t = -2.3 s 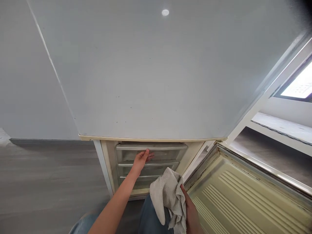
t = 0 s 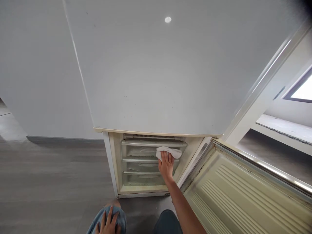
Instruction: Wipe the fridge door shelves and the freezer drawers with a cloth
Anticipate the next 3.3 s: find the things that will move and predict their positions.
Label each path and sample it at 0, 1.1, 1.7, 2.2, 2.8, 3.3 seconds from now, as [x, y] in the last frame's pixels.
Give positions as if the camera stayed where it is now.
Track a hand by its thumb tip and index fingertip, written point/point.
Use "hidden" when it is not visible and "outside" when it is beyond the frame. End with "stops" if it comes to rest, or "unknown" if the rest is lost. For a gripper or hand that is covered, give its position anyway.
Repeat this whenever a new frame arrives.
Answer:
white cleaning cloth: [169, 153] [172, 154] [166, 161] [134, 147] [169, 153] [180, 159]
left hand: [116, 225]/[118, 214] [111, 221]/[113, 211] stops
right hand: [160, 159]/[160, 151] [164, 160]/[165, 151] [156, 161]/[165, 157] [122, 155]/[121, 147] [159, 159]/[159, 151] [174, 160]/[182, 154]

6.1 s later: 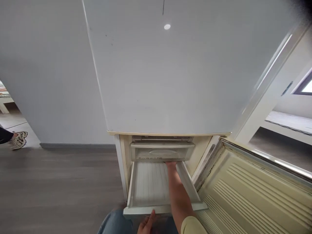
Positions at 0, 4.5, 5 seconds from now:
white cleaning cloth: hidden [183, 181] [166, 175]
left hand: [157, 218]/[154, 213] [153, 208]/[155, 211] [156, 206]/[156, 215]

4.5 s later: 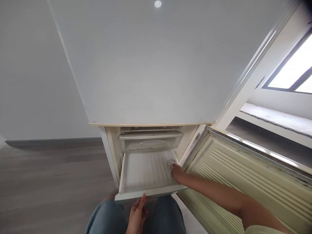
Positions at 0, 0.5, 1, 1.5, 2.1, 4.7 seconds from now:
white cleaning cloth: [172, 166] [156, 164] [128, 160] [160, 158] [135, 159] [152, 169]
right hand: [170, 175]/[171, 175] [151, 157]/[152, 157] [129, 158]/[129, 154] [158, 155]/[160, 151] [126, 165]/[128, 157] [152, 179]/[147, 165]

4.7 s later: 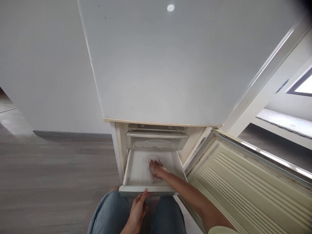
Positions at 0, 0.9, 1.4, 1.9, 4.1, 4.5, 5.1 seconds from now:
white cleaning cloth: [155, 168] [164, 177] [170, 184] hidden [170, 184] [180, 170] [176, 180]
left hand: [147, 189]/[149, 194] [147, 189]/[148, 193] [147, 192]/[149, 195] [148, 192]/[150, 196] [151, 194]/[155, 197] [151, 193]/[154, 196] [152, 199]/[153, 196]

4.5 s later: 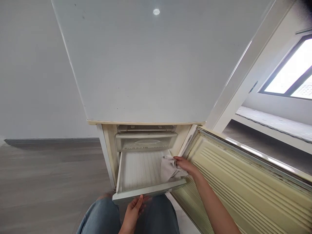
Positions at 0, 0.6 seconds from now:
white cleaning cloth: [171, 168] [168, 178]
right hand: [175, 165]/[172, 165] [165, 190]/[164, 179]

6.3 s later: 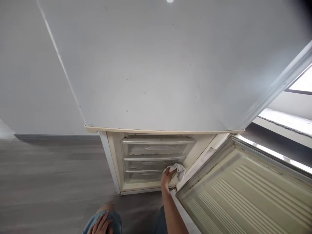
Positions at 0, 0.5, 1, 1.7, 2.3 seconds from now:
white cleaning cloth: [176, 171] [170, 180] [160, 194] [189, 217] [184, 216]
translucent freezer drawer: [150, 177] [150, 177] [150, 177] [154, 187] [154, 200]

